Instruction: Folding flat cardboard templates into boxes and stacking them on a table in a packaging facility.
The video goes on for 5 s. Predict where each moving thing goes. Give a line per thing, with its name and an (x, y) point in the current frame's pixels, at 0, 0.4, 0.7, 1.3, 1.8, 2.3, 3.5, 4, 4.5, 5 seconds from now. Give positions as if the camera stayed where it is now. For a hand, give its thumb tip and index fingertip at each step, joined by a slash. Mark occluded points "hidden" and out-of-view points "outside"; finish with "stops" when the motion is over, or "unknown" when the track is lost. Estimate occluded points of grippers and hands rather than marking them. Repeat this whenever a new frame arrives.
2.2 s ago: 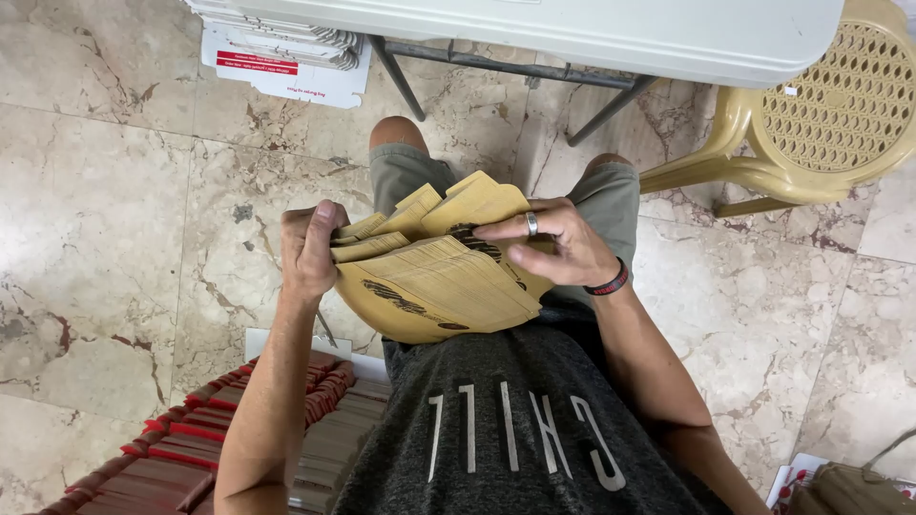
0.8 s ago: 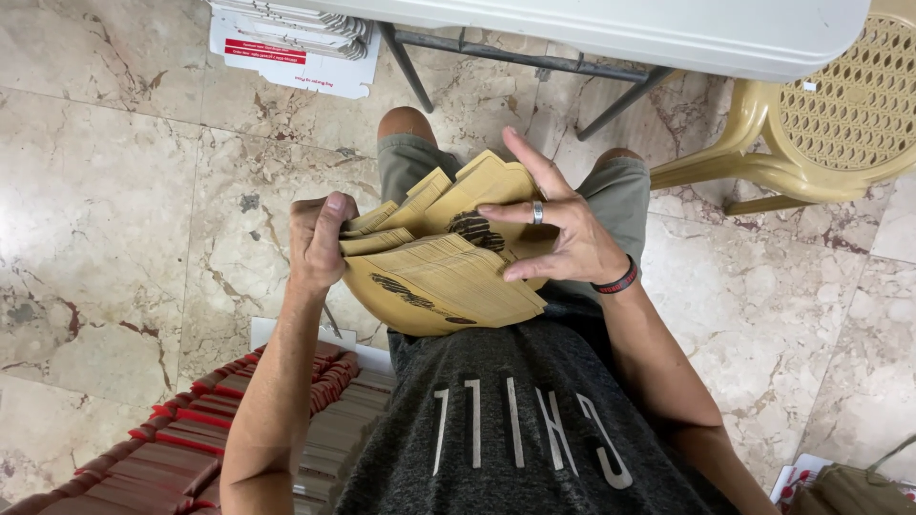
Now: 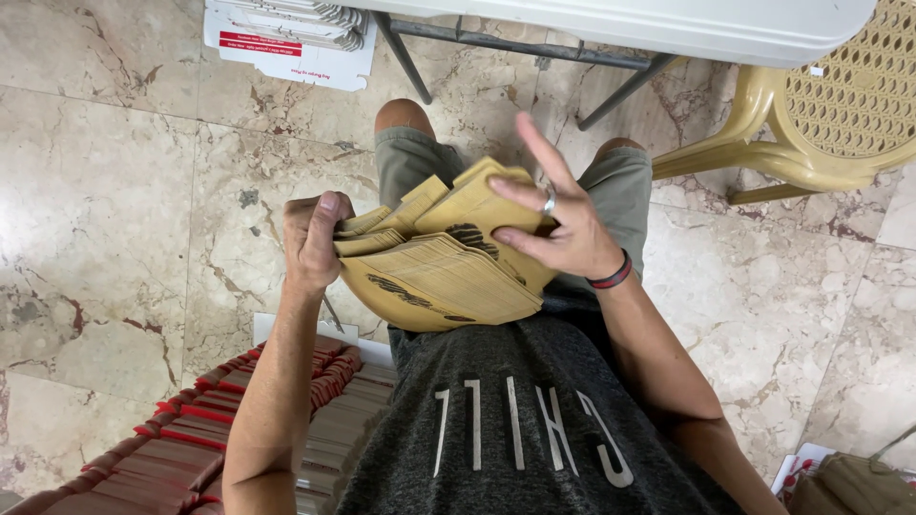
right hand: (496, 231)/(490, 190) (495, 281)/(476, 229) (497, 280)/(475, 225) (497, 279)/(475, 227) (492, 231)/(474, 220) (493, 286)/(473, 229) (490, 290)/(466, 235) (483, 244)/(463, 237) (487, 293)/(465, 241) (479, 244)/(465, 212)

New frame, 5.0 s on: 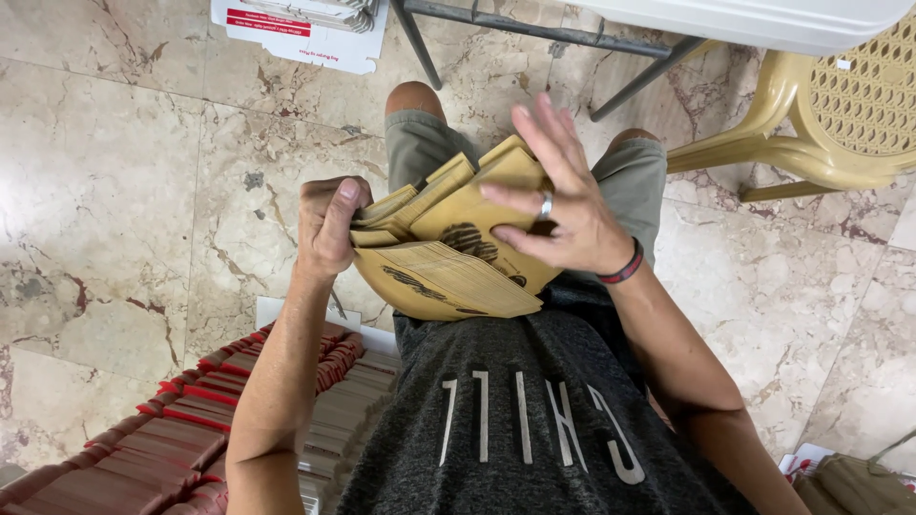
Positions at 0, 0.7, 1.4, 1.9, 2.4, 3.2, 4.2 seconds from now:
right hand: (492, 228)/(480, 194) (497, 278)/(473, 220) (494, 291)/(467, 222) (496, 278)/(471, 223) (495, 274)/(471, 223) (489, 283)/(467, 225) (481, 286)/(461, 227)

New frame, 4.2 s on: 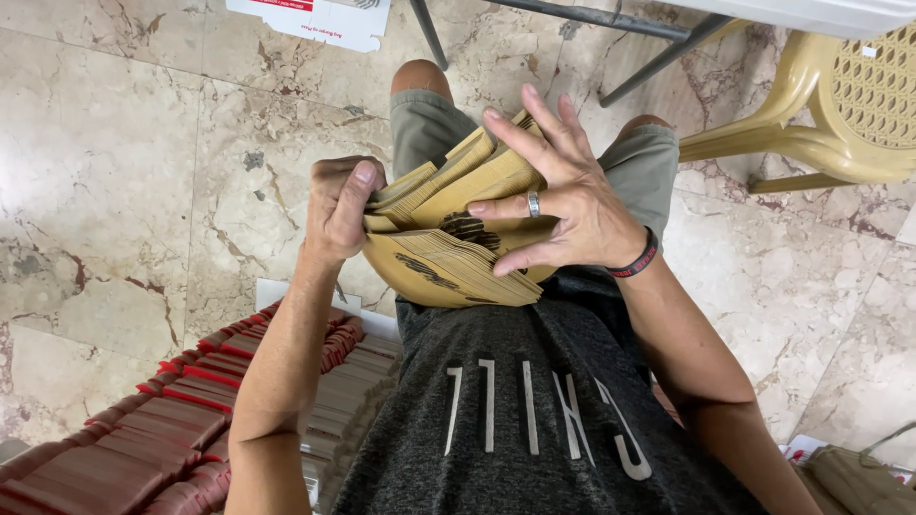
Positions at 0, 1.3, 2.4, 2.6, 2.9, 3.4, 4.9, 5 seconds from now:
right hand: (490, 272)/(472, 211) (487, 273)/(471, 214) (484, 277)/(467, 218) (485, 273)/(468, 219) (479, 238)/(469, 195) (473, 285)/(456, 227) (472, 277)/(455, 227) (473, 275)/(453, 227)

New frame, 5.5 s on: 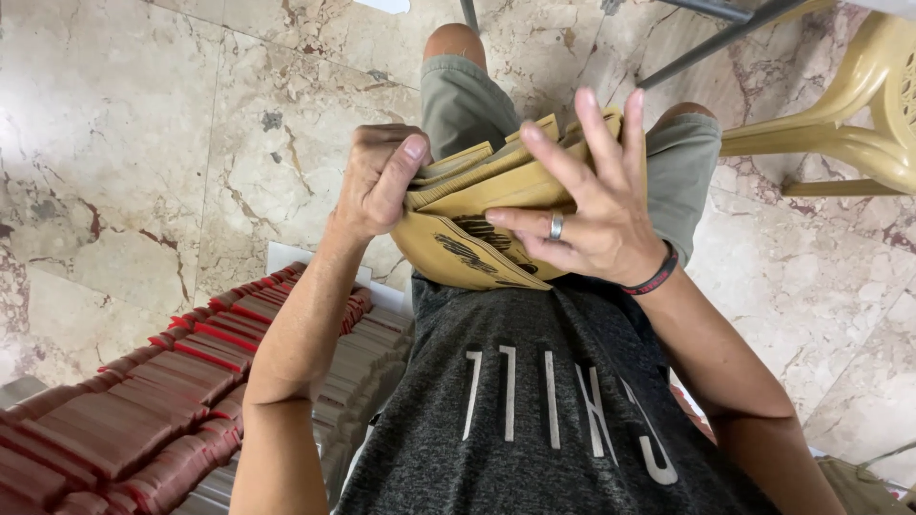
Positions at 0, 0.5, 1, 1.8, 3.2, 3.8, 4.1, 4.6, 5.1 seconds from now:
stack of brown printed cardboard templates: (494, 210) (490, 209) (490, 216) (532, 226) hidden outside outside outside outside
left hand: (420, 139)/(399, 186) (422, 138)/(399, 184) (428, 87)/(412, 154) (550, 181)/(543, 97) unknown
right hand: (510, 217)/(487, 210) (502, 267)/(487, 208) (571, 205)/(646, 113) (548, 175)/(539, 133) outside outside outside outside outside

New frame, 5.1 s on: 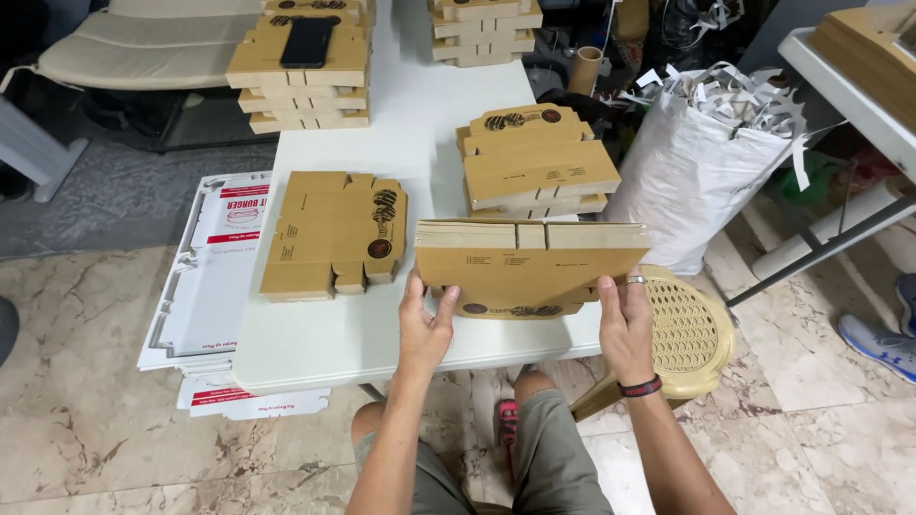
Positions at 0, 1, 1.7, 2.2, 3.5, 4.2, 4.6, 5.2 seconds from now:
stack of brown printed cardboard templates: (527, 269) (532, 120) (538, 145) stops
left hand: (457, 290)/(426, 249) (491, 120)/(483, 122) (553, 68)/(520, 104) (558, 82)/(523, 104) (312, 34)/outside (317, 225)/(279, 227) stops
right hand: (612, 284)/(621, 251) (594, 91)/(598, 104) (564, 219)/(573, 232) (549, 196)/(560, 206) (476, 258)/(476, 239) (376, 222)/(410, 223) (369, 221)/(408, 210) (376, 221)/(404, 224)

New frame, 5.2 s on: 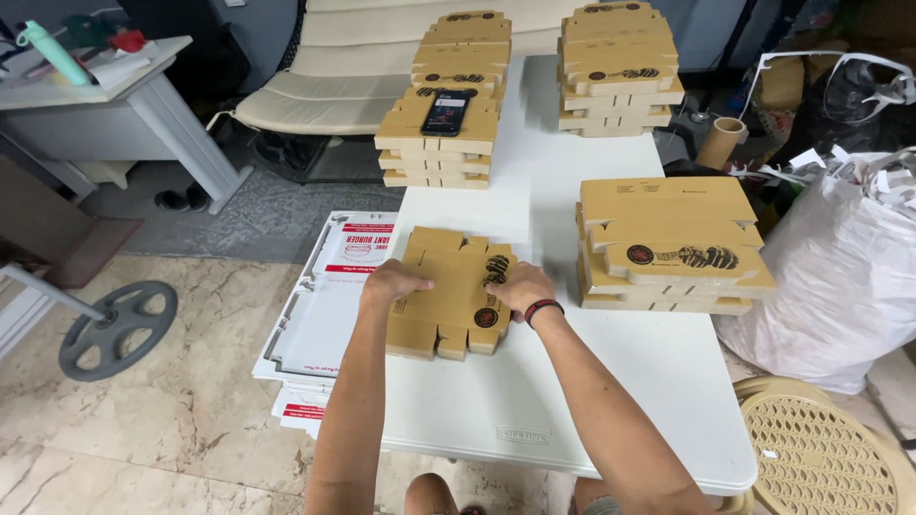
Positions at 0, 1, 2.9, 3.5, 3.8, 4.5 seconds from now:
left hand: (433, 288)/(401, 276) (410, 314)/(381, 295) (361, 341)/(370, 342) (383, 299)/(369, 289) (413, 297)/(397, 292) (426, 312)/(404, 293)
right hand: (489, 286)/(515, 291) (593, 389)/(582, 366) outside (525, 386)/(526, 378) (498, 298)/(525, 303) (495, 296)/(528, 291)

